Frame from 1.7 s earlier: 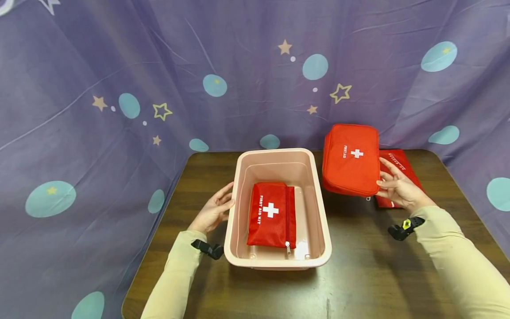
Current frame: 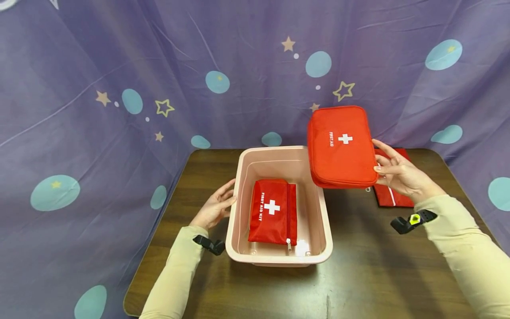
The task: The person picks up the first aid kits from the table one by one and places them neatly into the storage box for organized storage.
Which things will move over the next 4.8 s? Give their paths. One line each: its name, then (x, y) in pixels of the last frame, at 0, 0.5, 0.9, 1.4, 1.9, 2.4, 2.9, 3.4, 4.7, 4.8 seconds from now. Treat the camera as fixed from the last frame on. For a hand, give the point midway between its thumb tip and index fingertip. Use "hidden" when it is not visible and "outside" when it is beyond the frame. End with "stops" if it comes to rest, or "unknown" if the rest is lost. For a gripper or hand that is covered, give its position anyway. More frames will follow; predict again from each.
red rounded first aid case with white cross: (342, 145) (336, 146) (329, 149) (317, 152) (299, 171) (285, 180) (274, 184) (264, 189) (264, 199) (265, 200)
right hand: (366, 154) (360, 153) (354, 155) (343, 157) (322, 169) (304, 175) (290, 176) (272, 181) (269, 185) (271, 185)

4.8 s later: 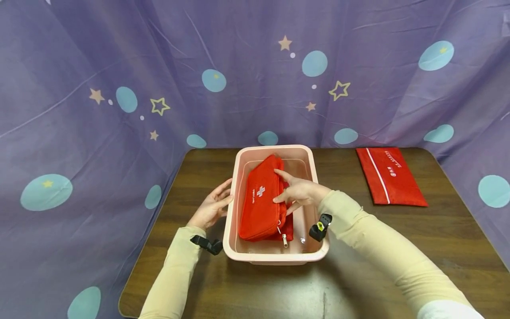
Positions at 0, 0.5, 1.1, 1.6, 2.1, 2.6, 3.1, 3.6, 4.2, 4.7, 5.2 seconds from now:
red rounded first aid case with white cross: (262, 198) (263, 198) (265, 200) (266, 200) (285, 211) stops
right hand: (268, 184) (274, 185) (281, 185) (286, 185) (287, 185) (295, 181) (305, 180) (314, 180) (321, 185) (325, 187) (332, 190)

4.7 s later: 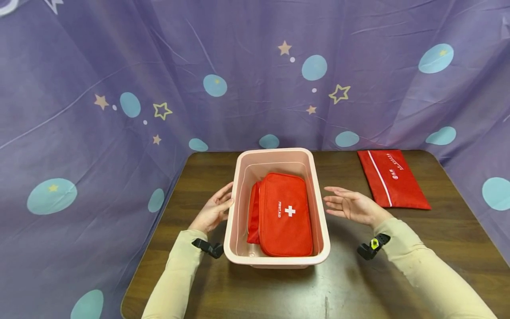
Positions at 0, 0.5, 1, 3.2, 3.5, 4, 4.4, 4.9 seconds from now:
right hand: (325, 190) (332, 192) (341, 193) (397, 192) (406, 193) (410, 195) (406, 197) (402, 197)

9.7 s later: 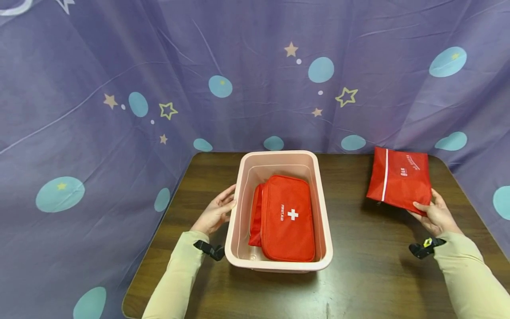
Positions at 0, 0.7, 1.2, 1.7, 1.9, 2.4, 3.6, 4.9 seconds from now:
flat red pouch with white zipper: (400, 179) (399, 173) (399, 169) (396, 167) (395, 165) (389, 163) (379, 157) (351, 155)
right hand: (412, 194) (412, 190) (413, 186) (415, 181) (413, 179) (409, 176) (400, 168) (377, 160)

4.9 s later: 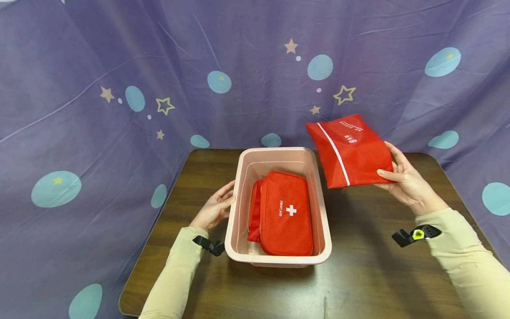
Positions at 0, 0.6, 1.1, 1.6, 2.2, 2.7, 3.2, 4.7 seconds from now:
flat red pouch with white zipper: (350, 152) (331, 161) (318, 171) (308, 182) (297, 189) (294, 193) (287, 195) (258, 201)
right hand: (375, 157) (356, 162) (341, 169) (327, 175) (311, 181) (311, 187) (300, 190) (275, 191)

